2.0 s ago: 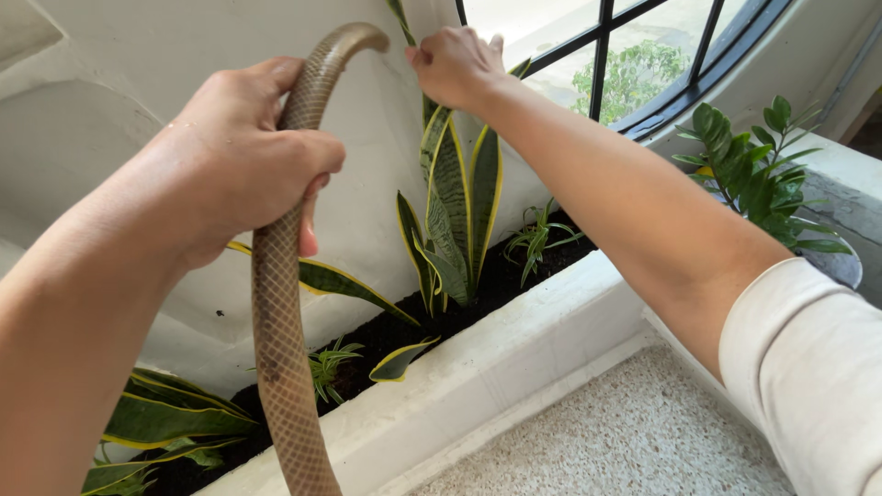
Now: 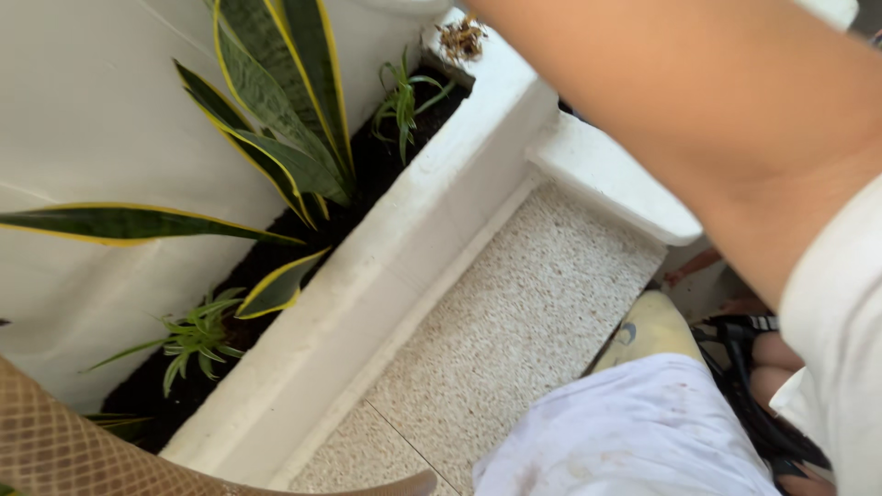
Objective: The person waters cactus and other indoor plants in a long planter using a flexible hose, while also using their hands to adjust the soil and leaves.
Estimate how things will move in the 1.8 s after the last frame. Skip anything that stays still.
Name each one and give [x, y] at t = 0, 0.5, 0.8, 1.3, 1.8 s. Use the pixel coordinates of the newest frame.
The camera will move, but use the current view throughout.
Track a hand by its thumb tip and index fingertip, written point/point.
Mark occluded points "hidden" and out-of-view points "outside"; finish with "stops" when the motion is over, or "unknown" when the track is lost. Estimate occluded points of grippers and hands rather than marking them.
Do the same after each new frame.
brown braided flexible hose: [41, 438] [41, 410] [54, 371] [86, 370] [28, 420]
left hand: [94, 115]/[66, 92] [59, 107]/[28, 112] [52, 95]/[19, 117] [57, 132]/[41, 91] [29, 162]/[23, 110]

